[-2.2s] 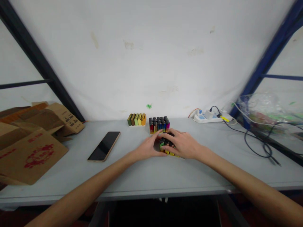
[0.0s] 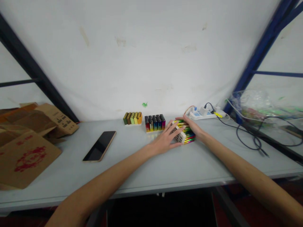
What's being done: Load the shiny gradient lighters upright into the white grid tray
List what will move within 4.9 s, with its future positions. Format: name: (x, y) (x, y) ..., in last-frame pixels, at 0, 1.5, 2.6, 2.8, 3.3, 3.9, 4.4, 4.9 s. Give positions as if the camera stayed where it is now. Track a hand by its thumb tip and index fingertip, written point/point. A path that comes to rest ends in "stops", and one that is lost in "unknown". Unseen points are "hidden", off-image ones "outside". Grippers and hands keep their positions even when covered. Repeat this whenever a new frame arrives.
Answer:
white grid tray: (180, 137) (179, 136) (177, 134) (177, 134) (178, 134) (177, 134) (184, 127) (188, 124)
left hand: (182, 145)/(185, 128) (181, 145)/(183, 126) (181, 147)/(174, 121) (181, 147)/(175, 120) (182, 147)/(176, 122) (182, 146)/(175, 122) (188, 138)/(183, 115) (192, 133)/(185, 117)
right hand: (183, 115)/(175, 120) (183, 115)/(175, 118) (188, 112)/(179, 119) (187, 112)/(177, 120) (185, 113)/(177, 119) (177, 124)/(172, 122) (185, 120)/(180, 119) (189, 118)/(185, 118)

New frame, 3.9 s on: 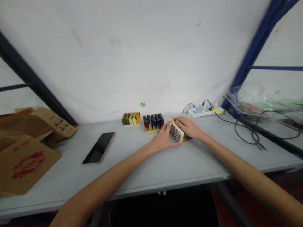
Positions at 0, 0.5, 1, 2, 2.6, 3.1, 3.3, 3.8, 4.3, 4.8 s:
white grid tray: (177, 132) (183, 125) (186, 122) (184, 122) (180, 129) stops
bunch of shiny gradient lighters: (185, 131) (190, 131) (190, 131) (191, 132) (190, 129) (190, 130) (191, 130) (191, 130) (192, 131) (194, 131)
left hand: (182, 144)/(174, 120) (187, 135)/(181, 113) (191, 131)/(183, 114) (188, 130)/(182, 114) (185, 140)/(181, 119) (185, 142)/(180, 120) stops
right hand: (175, 122)/(171, 120) (184, 118)/(179, 117) (188, 116)/(184, 116) (187, 119)/(182, 118) (187, 118)/(181, 120) (187, 119)/(182, 120) (188, 119)/(182, 121) (188, 119)/(183, 120) (187, 120)/(184, 120) (185, 119)/(183, 121)

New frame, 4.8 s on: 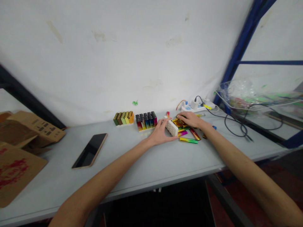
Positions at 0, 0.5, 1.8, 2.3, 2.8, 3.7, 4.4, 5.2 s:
white grid tray: (172, 127) hidden (170, 128) (166, 135) (144, 146) (132, 129) stops
white grid tray: (147, 129) (147, 129) (147, 129) (147, 129) (147, 129) (153, 136) (160, 128) (164, 117)
bunch of shiny gradient lighters: (187, 128) (187, 128) (194, 127) stops
bunch of shiny gradient lighters: (146, 120) (146, 120) (146, 120) (146, 120) (146, 120) (151, 127) (160, 120) (169, 112)
right hand: (178, 117)/(176, 118) (175, 117)/(174, 119) (170, 130)/(165, 124) (170, 127)/(165, 124) (157, 124)/(153, 115) (141, 130)/(142, 121) (151, 115)/(152, 111) (165, 101)/(164, 107)

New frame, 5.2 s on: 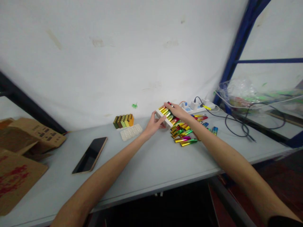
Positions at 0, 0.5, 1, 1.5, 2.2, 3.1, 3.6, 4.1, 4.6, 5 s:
white grid tray: (164, 119) (171, 125) stops
bunch of shiny gradient lighters: (169, 113) (177, 120) (177, 123) (178, 123) (180, 124) (182, 125) (183, 125) (183, 125) (183, 126) (183, 129)
left hand: (167, 116)/(162, 113) (172, 117)/(168, 116) (170, 118)/(168, 118) (171, 118)/(169, 119) (172, 117)/(169, 120) stops
right hand: (165, 103)/(164, 109) (170, 107)/(171, 113) (169, 110)/(172, 115) (172, 112)/(171, 117) (170, 114)/(170, 117) (178, 112)/(177, 116) (180, 112)/(178, 117) (179, 113)/(179, 118) (170, 115)/(171, 118) (169, 120)/(167, 121)

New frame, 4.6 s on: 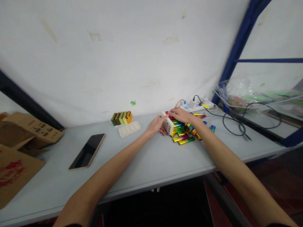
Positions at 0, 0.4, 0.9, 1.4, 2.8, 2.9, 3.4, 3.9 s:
white grid tray: (168, 124) (167, 124) (167, 125) (167, 124) (163, 124) (164, 123) (147, 131) (137, 139)
bunch of shiny gradient lighters: (181, 124) (181, 128) (183, 128) (183, 130) (186, 134) (186, 135) (183, 132) (183, 132)
left hand: (168, 115)/(166, 119) (168, 115)/(166, 120) (167, 115)/(166, 120) (167, 115)/(163, 119) (163, 115)/(159, 118) (163, 116)/(159, 118) (149, 134)/(142, 127) (135, 149)/(134, 143)
right hand: (169, 113)/(169, 116) (167, 118)/(165, 120) (172, 116)/(168, 118) (167, 122)/(166, 120) (164, 118)/(166, 120) (164, 123)/(164, 121) (163, 109)/(163, 112) (191, 167)/(179, 147)

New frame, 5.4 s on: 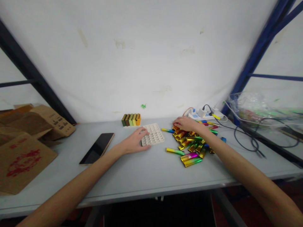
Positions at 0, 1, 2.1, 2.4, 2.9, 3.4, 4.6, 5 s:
white grid tray: (152, 128) (152, 128) (152, 128) (152, 128) (152, 128) (151, 130) (156, 139) (156, 139)
white grid tray: (153, 138) (152, 138) (151, 138) (150, 140) (139, 139) (132, 131) (128, 132) (128, 132)
green-gold gradient lighter: (177, 125) (171, 113) (165, 125) (166, 129) (166, 128) (163, 128) (147, 129) (147, 130)
left hand: (149, 146)/(150, 135) (150, 147)/(149, 136) (149, 145)/(151, 138) (148, 147)/(147, 141) (135, 147)/(132, 142) (128, 135)/(128, 133) (156, 151)/(161, 146) (157, 152)/(161, 145)
right hand: (176, 124)/(174, 124) (172, 112)/(168, 112) (159, 123)/(159, 128) (163, 122)/(167, 133) (164, 121)/(167, 132) (163, 121)/(157, 126) (143, 129)/(148, 128) (144, 130)/(147, 127)

